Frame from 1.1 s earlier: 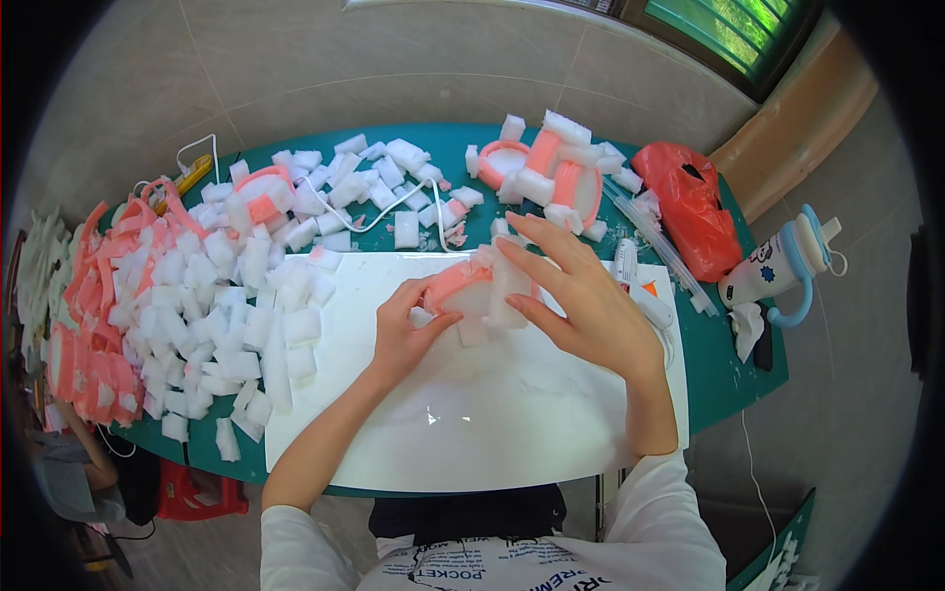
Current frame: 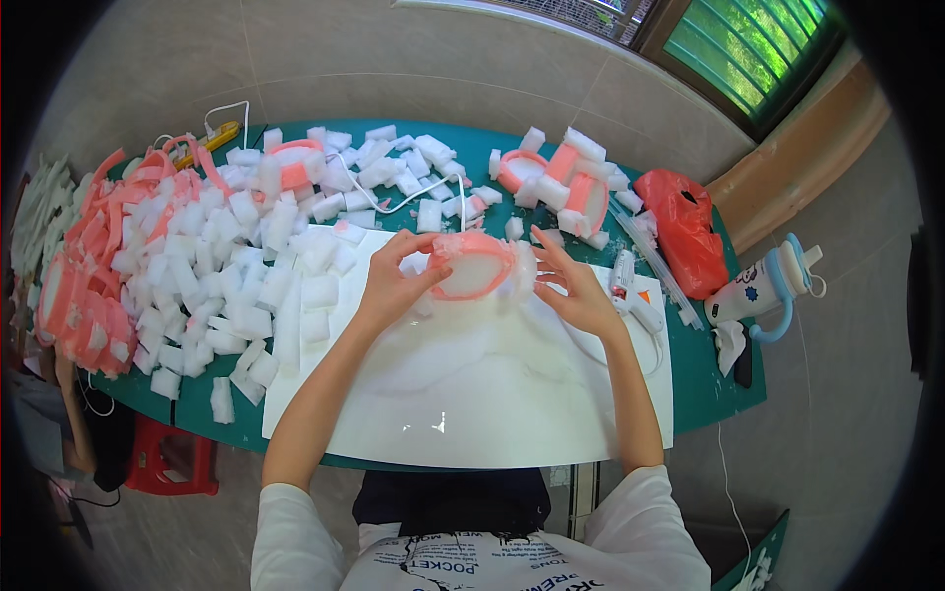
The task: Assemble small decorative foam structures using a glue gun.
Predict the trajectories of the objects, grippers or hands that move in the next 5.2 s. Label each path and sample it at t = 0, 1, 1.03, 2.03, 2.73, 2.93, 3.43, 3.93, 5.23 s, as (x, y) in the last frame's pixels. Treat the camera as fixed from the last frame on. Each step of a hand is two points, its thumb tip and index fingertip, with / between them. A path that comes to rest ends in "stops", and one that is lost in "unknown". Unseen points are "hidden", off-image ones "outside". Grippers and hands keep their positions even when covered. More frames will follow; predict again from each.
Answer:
white hot glue gun: (628, 287) (628, 287) (628, 287) (684, 293) (562, 294) (560, 293) (561, 297) (550, 311) (641, 291)
right hand: (536, 292)/(534, 228) (540, 295)/(545, 239) (550, 291)/(555, 239) (664, 325)/(668, 311) (546, 346)/(537, 331) (543, 345)/(538, 332) (543, 341)/(547, 336) (534, 352)/(538, 331) (635, 319)/(648, 298)

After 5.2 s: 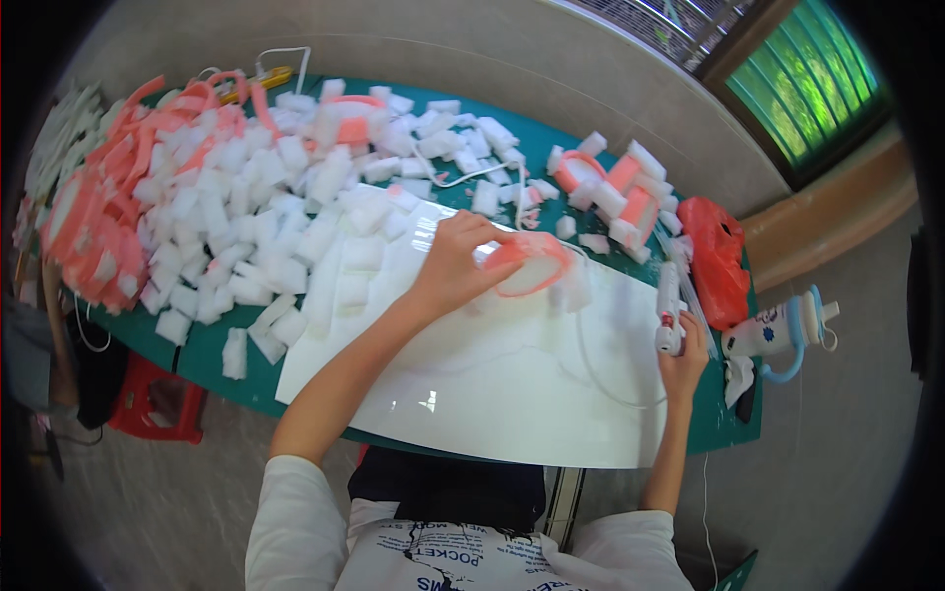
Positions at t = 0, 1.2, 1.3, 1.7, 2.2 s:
white hot glue gun: (670, 310) (647, 309) stops
white foam block: (283, 275) (260, 272) (259, 279) (508, 250) (563, 248)
left hand: (509, 264)/(504, 242) (525, 274)/(519, 254) (520, 275)/(515, 255) (506, 260)/(507, 236) (508, 272)/(503, 249)
right hand: (660, 336)/(677, 317) (279, 296)/(262, 250) (269, 298)/(254, 255) (495, 238)/(519, 173) (558, 266)/(562, 230)

